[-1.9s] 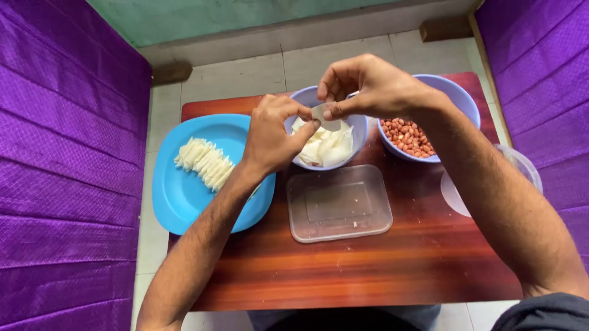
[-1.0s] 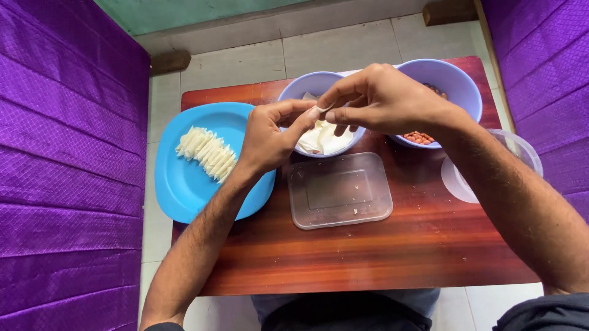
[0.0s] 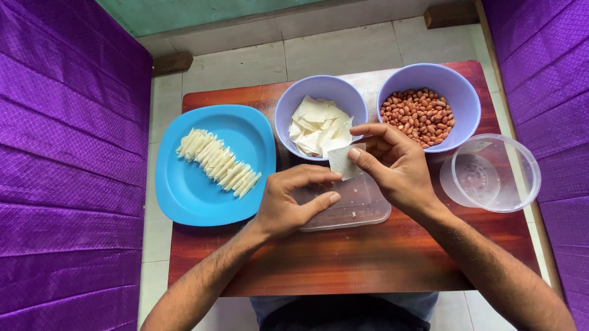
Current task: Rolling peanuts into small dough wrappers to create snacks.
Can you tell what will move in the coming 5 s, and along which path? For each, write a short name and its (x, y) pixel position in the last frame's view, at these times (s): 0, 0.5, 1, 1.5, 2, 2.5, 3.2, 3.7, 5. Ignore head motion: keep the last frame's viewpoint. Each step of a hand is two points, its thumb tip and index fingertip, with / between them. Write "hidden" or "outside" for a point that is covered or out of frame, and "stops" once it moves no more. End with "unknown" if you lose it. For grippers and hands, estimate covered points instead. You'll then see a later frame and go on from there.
small white dough wrapper: (345, 162) (342, 177) (350, 208) (348, 202) (349, 200) (349, 200) (352, 198) (350, 200) (347, 202)
left hand: (340, 195)/(341, 176) (335, 191)/(335, 183) (340, 210)/(343, 205) (337, 210)/(343, 205) (336, 208)/(344, 205) (337, 208)/(343, 205) (342, 205)/(342, 201) (338, 209)/(343, 206) (333, 207)/(339, 205)
right hand: (353, 152)/(353, 129) (343, 171)/(340, 153) (356, 195)/(353, 184) (423, 132)/(420, 120) (436, 110)/(429, 108) (435, 109)/(424, 110) (440, 102)/(426, 100) (409, 111)/(407, 110) (414, 112)/(418, 114)

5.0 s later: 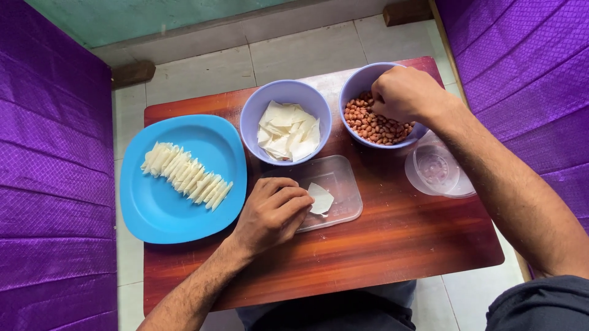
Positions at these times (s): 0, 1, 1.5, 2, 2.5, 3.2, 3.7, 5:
small white dough wrapper: (319, 199) (320, 197) (320, 198) (318, 201) (321, 198) (312, 192) (306, 187) (305, 189)
reddish-brown peanut: hidden hidden hidden hidden (380, 94) (345, 145) hidden hidden
left hand: (307, 205)/(312, 202) (307, 206)/(313, 204) (309, 205)/(310, 204) (306, 205)/(307, 204) (317, 218)/(315, 206) (308, 206)/(302, 201) stops
right hand: (378, 105)/(382, 107) (386, 100)/(389, 98) (370, 111)/(365, 107) (375, 112)/(376, 107) (386, 92)/(379, 89) (347, 146)/(343, 143) (313, 195)/(315, 196) (313, 202)/(313, 201)

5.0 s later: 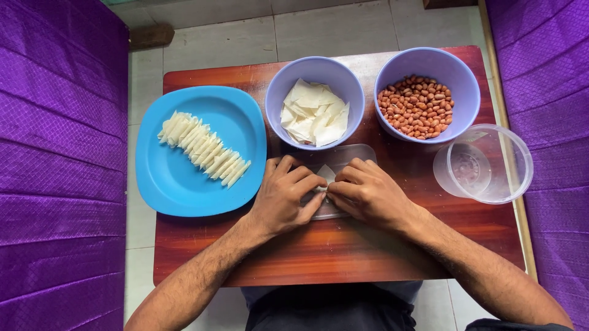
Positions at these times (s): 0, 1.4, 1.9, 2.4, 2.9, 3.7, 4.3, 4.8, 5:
left hand: (323, 193)/(322, 189) (322, 189)/(319, 188) (322, 190)/(320, 189) (319, 190)/(319, 186) (322, 188)/(318, 187) (320, 187)/(319, 184) (319, 184)/(318, 181) stops
right hand: (332, 193)/(332, 191) (330, 191)/(329, 186) (330, 189)/(329, 186) (331, 190)/(328, 186) (331, 189)/(329, 186) (331, 185)/(327, 181) (330, 182)/(328, 179) stops

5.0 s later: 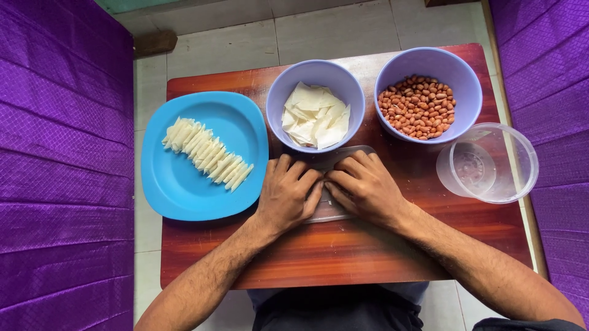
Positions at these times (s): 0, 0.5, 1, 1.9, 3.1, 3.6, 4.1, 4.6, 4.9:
small white dough wrapper: (324, 178) (325, 181) (327, 187) (328, 183) (338, 179) (324, 192) (326, 181) (332, 177) (331, 179)
left hand: (319, 182)/(317, 181) (325, 183)/(324, 179) (329, 189)/(331, 178) (328, 187)/(323, 173) (323, 186)/(318, 171) (332, 197)/(328, 176) (327, 189)/(323, 176) (327, 188)/(326, 176) (333, 191)/(328, 171)
right hand: (329, 180)/(331, 178) (330, 180)/(331, 178) (336, 176)/(334, 192) (333, 187)/(329, 181) (344, 179)/(345, 180) (332, 193)/(334, 193) (329, 187)/(328, 183) (334, 185)/(331, 177) (333, 186)/(332, 180)

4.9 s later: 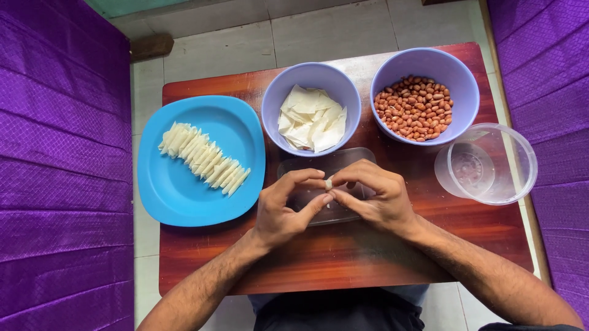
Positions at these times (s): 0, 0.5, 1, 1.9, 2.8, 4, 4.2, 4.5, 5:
left hand: (331, 195)/(326, 176) (319, 190)/(312, 175) (320, 192)/(314, 174) (320, 190)/(313, 172) (328, 193)/(325, 182) (315, 192)/(310, 172) (317, 193)/(309, 174) (321, 192)/(309, 173) (329, 192)/(319, 175)
right hand: (331, 191)/(330, 185) (402, 188)/(410, 176) (453, 185)/(463, 177) (331, 244)/(346, 233) (332, 190)/(330, 193) (324, 209)/(322, 180) (326, 208)/(323, 180) (325, 208)/(323, 175) (328, 194)/(334, 177)

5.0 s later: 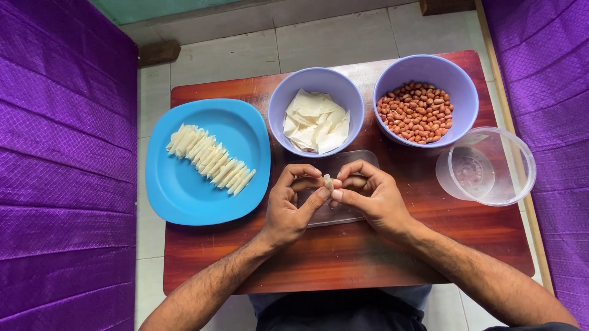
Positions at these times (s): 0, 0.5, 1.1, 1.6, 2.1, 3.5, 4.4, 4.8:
small white dough wrapper: (329, 183) (324, 191) (329, 183) (328, 187) (329, 195) (214, 172) (213, 170) hidden
left hand: (333, 191)/(323, 175) (328, 196)/(329, 180) (329, 195)/(321, 188) (332, 196)/(320, 178) (329, 201)/(331, 198) (208, 174)/(209, 170) (207, 173)/(208, 170) (248, 146)/(250, 145)
right hand: (332, 193)/(337, 178) (334, 195)/(338, 183) (335, 193)/(330, 180) (334, 193)/(326, 189) (330, 199)/(328, 193) (222, 166)/(222, 164) (223, 162)/(230, 161) (310, 108)/(305, 110)

